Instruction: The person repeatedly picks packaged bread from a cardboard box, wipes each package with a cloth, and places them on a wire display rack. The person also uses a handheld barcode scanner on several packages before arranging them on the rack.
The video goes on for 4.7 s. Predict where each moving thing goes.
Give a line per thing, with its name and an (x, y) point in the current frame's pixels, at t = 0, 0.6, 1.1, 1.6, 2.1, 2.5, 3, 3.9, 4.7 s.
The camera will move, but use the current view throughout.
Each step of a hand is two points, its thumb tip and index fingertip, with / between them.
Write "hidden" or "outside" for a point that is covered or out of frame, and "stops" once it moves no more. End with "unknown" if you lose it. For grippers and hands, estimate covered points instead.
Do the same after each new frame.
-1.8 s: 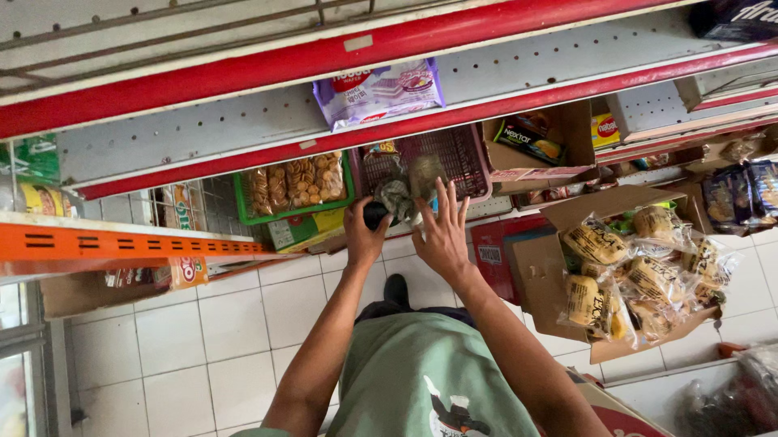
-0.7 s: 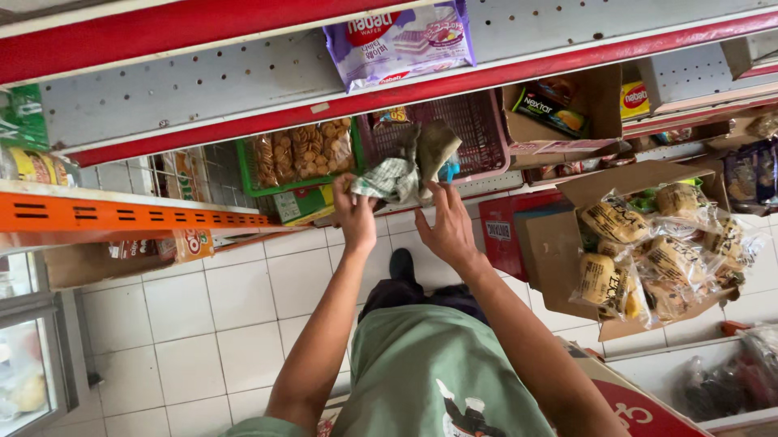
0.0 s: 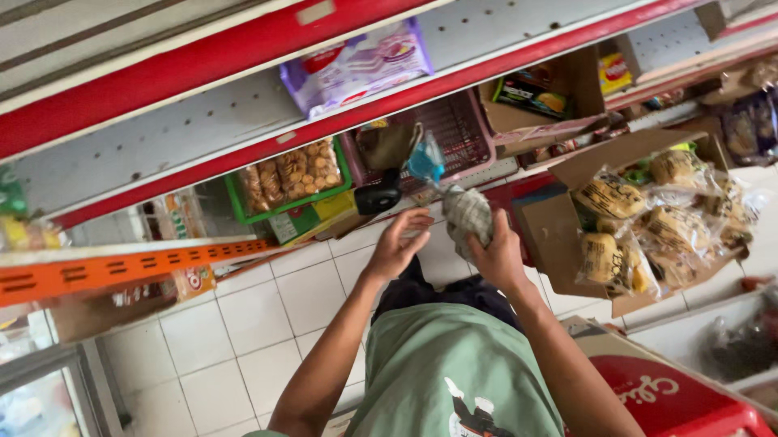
green checked cloth: (467, 218) (570, 280) (597, 257) (666, 251) (700, 285) (674, 261) (690, 273) (706, 280) outside
packaged EKA bread bun: (675, 228) (675, 228) (675, 228) (675, 228) (675, 228) (675, 228) (675, 228) (675, 227) (705, 258)
left hand: (424, 232)/(421, 212) (549, 270)/(545, 258) (606, 235)/(599, 219) (654, 283)/(657, 271) (680, 293)/(679, 262) (642, 237)/(631, 247) (682, 252)/(688, 245) (686, 237)/(701, 214) (715, 252)/(713, 264)
right hand: (468, 233)/(486, 212) (601, 277)/(612, 260) (633, 269)/(630, 261) (687, 267)/(689, 261) (728, 281)/(743, 286) (757, 258)/(776, 247) (713, 290)/(724, 265) (708, 291)/(723, 279) (708, 283)/(771, 271)

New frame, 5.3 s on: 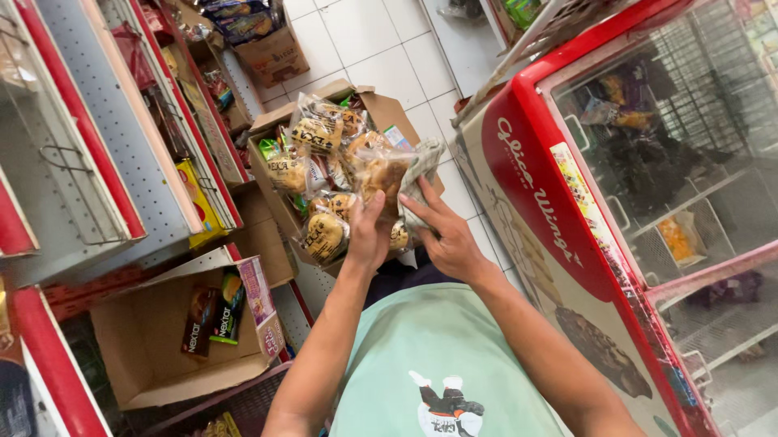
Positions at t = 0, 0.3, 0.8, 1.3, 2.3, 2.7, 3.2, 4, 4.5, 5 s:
green checked cloth: (422, 182) (421, 170) (442, 192) (493, 276) outside outside outside outside outside outside
packaged EKA bread bun: (383, 180) (388, 209) (398, 187) (454, 216) outside outside outside outside outside outside
left hand: (375, 191)/(386, 171) (367, 200)/(374, 182) (388, 192)/(375, 180) (430, 237)/(443, 240) outside outside outside outside outside outside
right hand: (419, 229)/(404, 199) (437, 198)/(431, 171) (444, 216)/(441, 188) (490, 227)/(481, 219) outside outside outside outside outside outside

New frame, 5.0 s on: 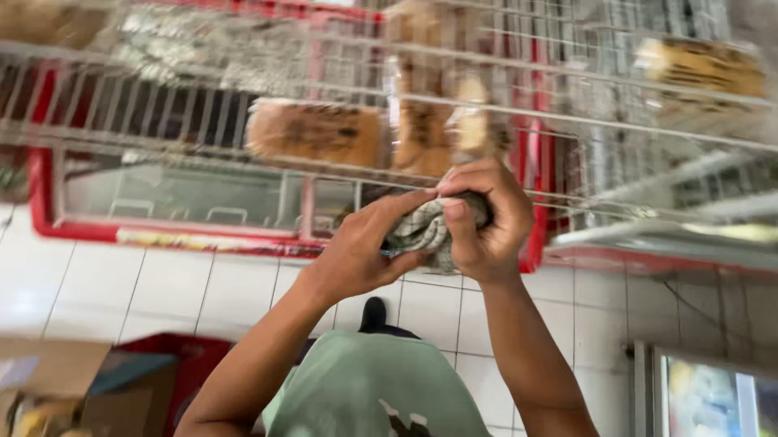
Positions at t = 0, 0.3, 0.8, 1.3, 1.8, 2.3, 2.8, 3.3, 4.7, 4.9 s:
green checked cloth: (432, 227) (184, 333) (54, 429) (60, 429) (20, 414) (67, 436) outside outside (164, 316) (243, 306)
packaged EKA bread bun: hidden outside outside outside outside outside outside outside (117, 268) (203, 219)
left hand: (432, 255)/(429, 195) (171, 327)/(160, 313) outside outside outside outside outside outside (71, 312)/(33, 263) (139, 275)/(86, 235)
right hand: (447, 203)/(449, 190) (174, 320)/(172, 298) (52, 421)/(59, 409) (58, 417)/(50, 409) (15, 401)/(8, 393) (82, 429)/(61, 435) outside outside (150, 288)/(165, 248) (250, 261)/(274, 227)

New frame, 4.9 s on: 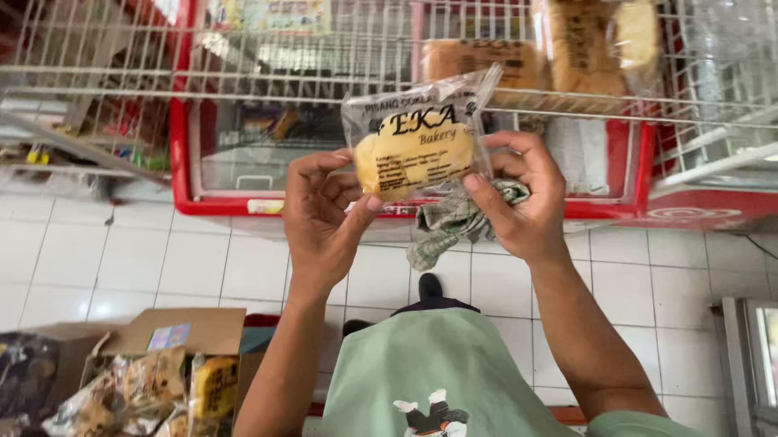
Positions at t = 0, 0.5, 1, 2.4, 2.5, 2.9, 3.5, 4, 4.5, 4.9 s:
green checked cloth: (459, 221) outside outside (715, 82) (565, 144) (284, 327) (202, 434) outside outside outside
packaged EKA bread bun: (415, 148) (687, 36) outside outside outside hidden hidden hidden hidden hidden
packaged EKA bread bun: outside outside outside outside outside outside outside (187, 433) outside outside
left hand: (379, 196)/(340, 161) (695, 63)/(710, 13) outside (635, 166)/(640, 88) (526, 194)/(521, 140) (287, 316)/(273, 307) outside outside/(153, 435) outside/(151, 436) outside
right hand: (468, 178)/(486, 146) (766, 94)/outside outside (705, 58)/(710, 53) (561, 107)/(566, 98) (297, 310)/(293, 296) (230, 398)/(218, 389) (173, 435)/outside (174, 398)/(142, 398) (238, 436)/outside

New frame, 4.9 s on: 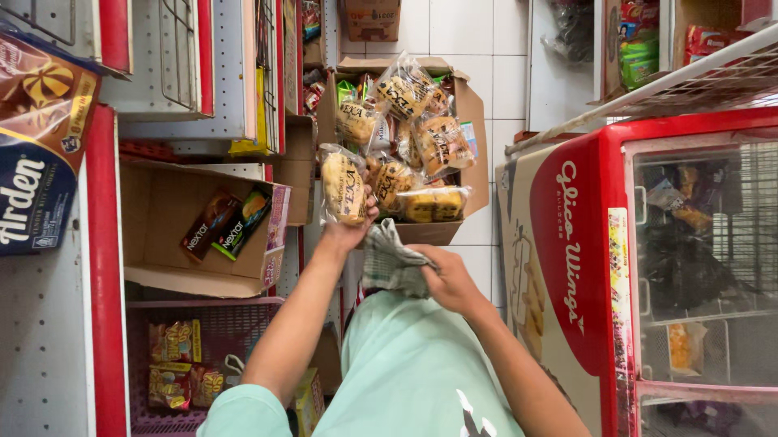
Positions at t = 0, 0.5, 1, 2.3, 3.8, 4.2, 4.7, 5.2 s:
green checked cloth: (393, 259) (448, 231) (445, 232) (471, 192) (521, 236) hidden hidden hidden
packaged EKA bread bun: (344, 187) (388, 216) (398, 215) (395, 191) (738, 419) outside hidden hidden
packaged EKA bread bun: (391, 182) (394, 174) (398, 175) (330, 200) (695, 383) outside outside outside
left hand: (341, 183)/(364, 175) (387, 187)/(376, 173) (397, 179)/(381, 169) (332, 168)/(362, 168) (667, 326)/(679, 312) outside outside outside
right hand: (422, 266)/(407, 245) (466, 234)/(459, 223) (462, 232)/(455, 222) (487, 225)/(474, 199) (690, 415)/(714, 406) outside outside outside

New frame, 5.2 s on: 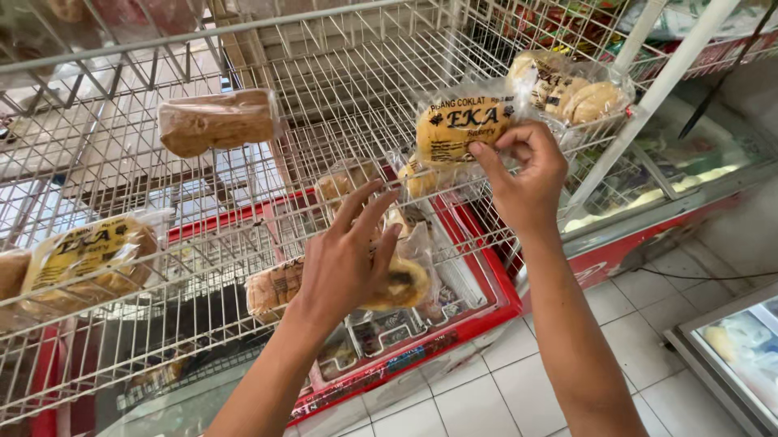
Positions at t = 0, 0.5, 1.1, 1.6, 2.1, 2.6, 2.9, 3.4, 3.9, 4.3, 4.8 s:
packaged EKA bread bun: (499, 141) (499, 141) (499, 141) (499, 141) (512, 130) (487, 118) (497, 85) stops
packaged EKA bread bun: (399, 283) (412, 270) (414, 256) (445, 229) (572, 162) (587, 141) (556, 106) (521, 91) (516, 96) (495, 130) (489, 125)
packaged EKA bread bun: (463, 127) (437, 147) (430, 148) (414, 130) stops
left hand: (395, 229)/(391, 192) (415, 215)/(414, 188) (415, 207)/(414, 178) (439, 182)/(443, 157) (517, 118)/(509, 117) (543, 137)/(524, 139) (497, 143)/(504, 91) (502, 144)/(500, 109) (499, 145)/(478, 122) (474, 136)/(448, 134) (502, 183)/(483, 155)
right hand: (476, 147)/(500, 146) (462, 137)/(471, 138) (427, 159)/(436, 163) (516, 164)/(492, 149) (597, 166)/(635, 129) (610, 148)/(648, 133) (583, 111)/(623, 100) (538, 102)/(557, 95) (549, 96)/(554, 88) (526, 123)/(533, 119) (499, 148)/(504, 150)

